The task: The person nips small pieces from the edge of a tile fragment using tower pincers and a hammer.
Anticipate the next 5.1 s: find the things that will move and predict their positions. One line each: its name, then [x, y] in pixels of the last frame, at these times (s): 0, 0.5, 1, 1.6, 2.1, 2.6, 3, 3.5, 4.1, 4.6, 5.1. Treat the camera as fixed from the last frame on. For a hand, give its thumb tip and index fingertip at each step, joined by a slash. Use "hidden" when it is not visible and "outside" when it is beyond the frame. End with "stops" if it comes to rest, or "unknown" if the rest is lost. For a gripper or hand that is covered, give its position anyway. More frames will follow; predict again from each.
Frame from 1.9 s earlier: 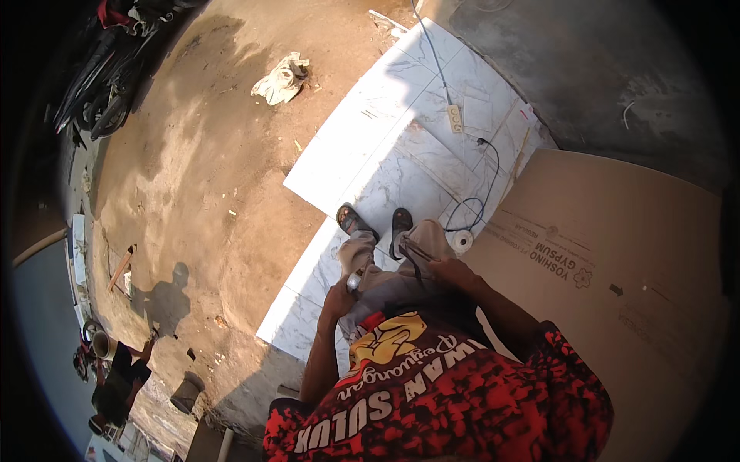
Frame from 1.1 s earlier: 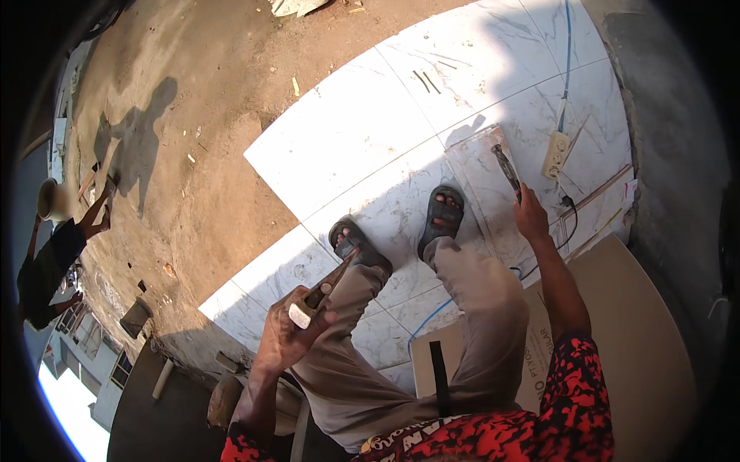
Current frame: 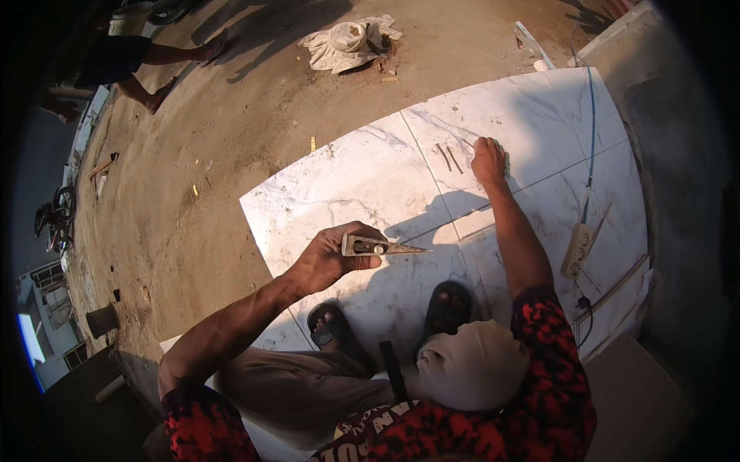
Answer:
hatchet-style hammer with wooden handle: [372, 246] [415, 254] [408, 255] [409, 250] [411, 246] [416, 255] [412, 248] [417, 251] [403, 238] [270, 250] [213, 275]
long-handled tower pincers: [504, 293] [491, 319] [491, 319] [491, 319] [511, 272] [488, 255] [432, 254] [444, 239] [451, 213] [299, 235] [229, 275]
single thin nail: [468, 143] [417, 255] [388, 264] hidden hidden hidden hidden hidden hidden [243, 254] [198, 284]
left hand: [381, 265]/[385, 245] [416, 271]/[425, 251] [413, 270]/[416, 255] [386, 268]/[395, 255] [397, 239]/[406, 236] [407, 247]/[413, 241] [408, 243]/[413, 233] [406, 237]/[412, 231] [407, 258]/[406, 227] [287, 266]/[284, 251] [221, 271]/[223, 270]
right hand: [479, 148]/[480, 143] [446, 256]/[441, 246] [420, 261]/[420, 257] [391, 267]/[393, 260] [503, 287]/[520, 273] [494, 289]/[486, 267] [466, 291]/[450, 260] [472, 283]/[454, 249] [439, 253]/[455, 245] [332, 254]/[328, 230] [277, 277]/[263, 255]

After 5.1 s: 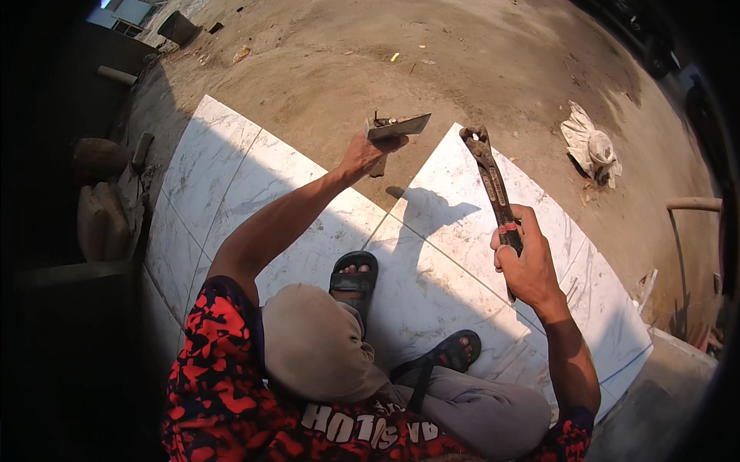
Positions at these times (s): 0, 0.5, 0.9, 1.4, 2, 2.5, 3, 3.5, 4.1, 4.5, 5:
hatchet-style hammer with wooden handle: [391, 131] [417, 148] [419, 147] [418, 148] [423, 147] [415, 152] [414, 154] [422, 146] [405, 140] stops
long-handled tower pincers: [495, 191] [415, 106] [395, 92] [406, 99] [481, 35] [394, 124] [359, 101] [408, 14] [369, 40] [429, 14] [384, 87]
left hand: [406, 141]/[398, 140] [425, 152]/[422, 146] [425, 153]/[421, 147] [424, 153]/[421, 146] [421, 153]/[417, 149] [423, 158]/[423, 147] [421, 150]/[418, 144] [422, 154]/[420, 150] [413, 140]/[409, 141] stops
right hand: [500, 239]/[504, 211] [452, 182]/[452, 136] [447, 161]/[445, 115] [455, 166]/[452, 125] [470, 116]/[500, 86] [451, 184]/[443, 154] [430, 158]/[424, 126] [438, 98]/[470, 67] [412, 138]/[449, 95] [461, 107]/[512, 66] [428, 166]/[441, 130]

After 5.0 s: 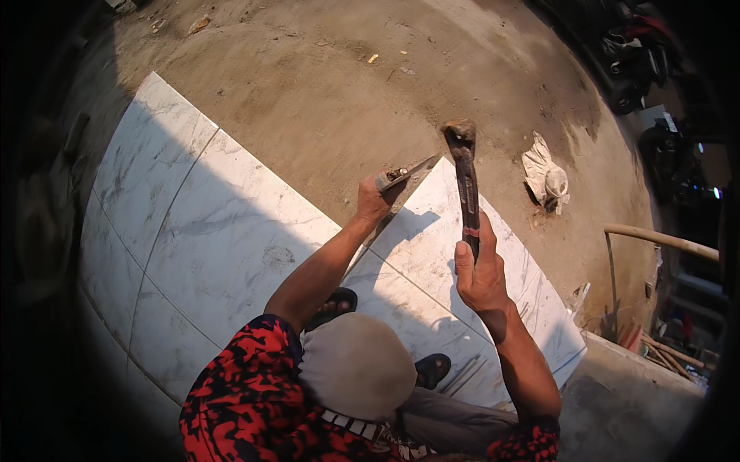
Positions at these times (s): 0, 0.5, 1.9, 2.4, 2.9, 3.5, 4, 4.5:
hatchet-style hammer with wooden handle: [398, 178] [395, 183] [398, 174] [404, 176] [403, 171] [452, 262] outside hidden
long-handled tower pincers: [467, 191] [424, 205] [560, 185] [499, 203] [514, 243] [499, 239] [662, 285] hidden
left hand: [407, 180]/[400, 180] [408, 183]/[403, 181] [407, 181]/[387, 166] [415, 182]/[394, 168] [410, 182]/[399, 171] [449, 251]/[445, 270] [617, 438]/[602, 430] unknown
right hand: [456, 249]/[473, 212] [439, 257]/[447, 226] [500, 247]/[534, 206] [466, 248]/[479, 227] [502, 285]/[509, 278] [480, 272]/[481, 262] [630, 361]/[613, 337] unknown

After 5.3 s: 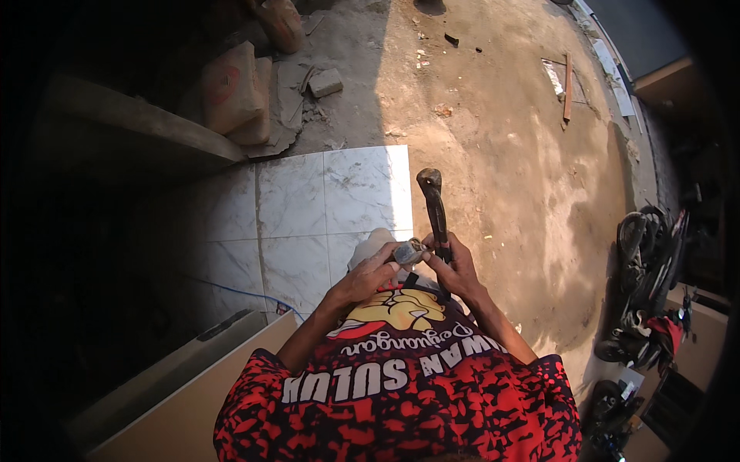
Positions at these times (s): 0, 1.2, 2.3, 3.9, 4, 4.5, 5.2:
hatchet-style hammer with wooden handle: [406, 253] [339, 105] [468, 60] [647, 129] [640, 126] [672, 148] [706, 219]
long-handled tower pincers: [438, 222] [508, 208] hidden [650, 184] [668, 189] [687, 189] [705, 225]
left hand: [398, 263]/[408, 247] [337, 98]/[330, 97] [470, 54]/[464, 53] [650, 131]/[647, 126] [642, 129]/[639, 125] [673, 150]/[672, 148] [708, 219]/[705, 222]
right hand: [425, 254]/[428, 242] [504, 218]/[505, 220] [551, 145]/[550, 149] [649, 183]/[649, 185] [667, 187]/[666, 191] [686, 185]/[685, 189] [703, 224]/[703, 228]

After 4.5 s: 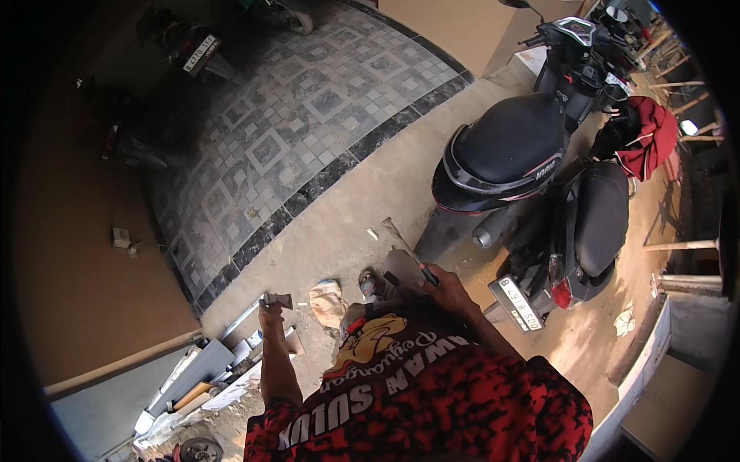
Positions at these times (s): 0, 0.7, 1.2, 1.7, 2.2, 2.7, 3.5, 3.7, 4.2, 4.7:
hatchet-style hammer with wooden handle: [276, 301] [355, 18] outside [416, 39] [436, 58] [434, 55] [434, 56] [433, 58] [432, 58] [379, 22]
long-handled tower pincers: [409, 251] [364, 12] outside [411, 38] [431, 60] [429, 57] [429, 57] [428, 60] [423, 58] [372, 23]
small bunch of nails: hidden hidden hidden hidden hidden [461, 67] [452, 55] [450, 52] [443, 43] outside
left hand: [279, 300]/[274, 299] [352, 8]/[360, 15] outside [414, 35]/[411, 41] [430, 55]/[432, 64] [430, 53]/[429, 60] [432, 54]/[431, 61] [432, 56]/[431, 63] [430, 55]/[430, 60] [377, 20]/[378, 23]
right hand: [420, 285]/[423, 267] [381, 26]/[386, 18] [412, 6]/[414, 5] [461, 59]/[462, 59] [467, 67]/[463, 61] [463, 67]/[462, 65] [464, 69]/[466, 68] [464, 69]/[465, 69] [443, 41]/[445, 42] outside

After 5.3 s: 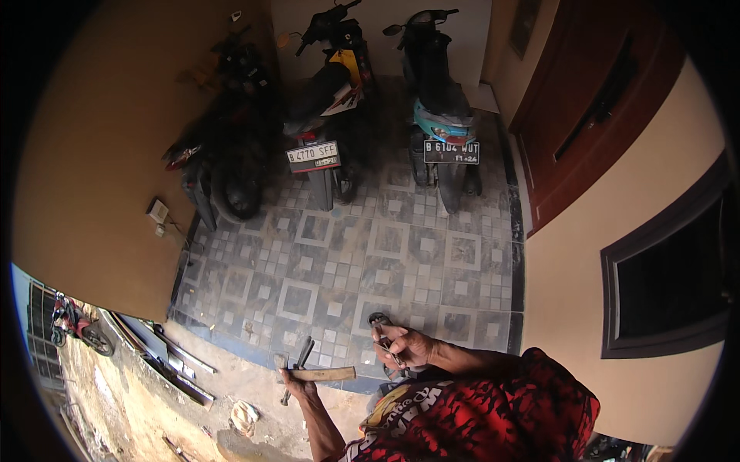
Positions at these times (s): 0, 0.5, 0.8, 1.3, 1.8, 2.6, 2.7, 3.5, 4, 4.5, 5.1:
hatchet-style hammer with wooden handle: [308, 373] outside outside outside outside outside outside hidden hidden hidden hidden
long-handled tower pincers: [299, 365] outside outside outside outside outside outside hidden hidden hidden hidden
small bunch of nails: [388, 348] [285, 334] [243, 392] [202, 444] outside outside outside hidden hidden hidden hidden
left hand: [278, 368]/[285, 365] outside outside outside outside unknown
right hand: [395, 351]/[377, 341] [284, 327]/[270, 343] [236, 386]/[239, 402] [197, 443]/[202, 450] outside outside outside unknown

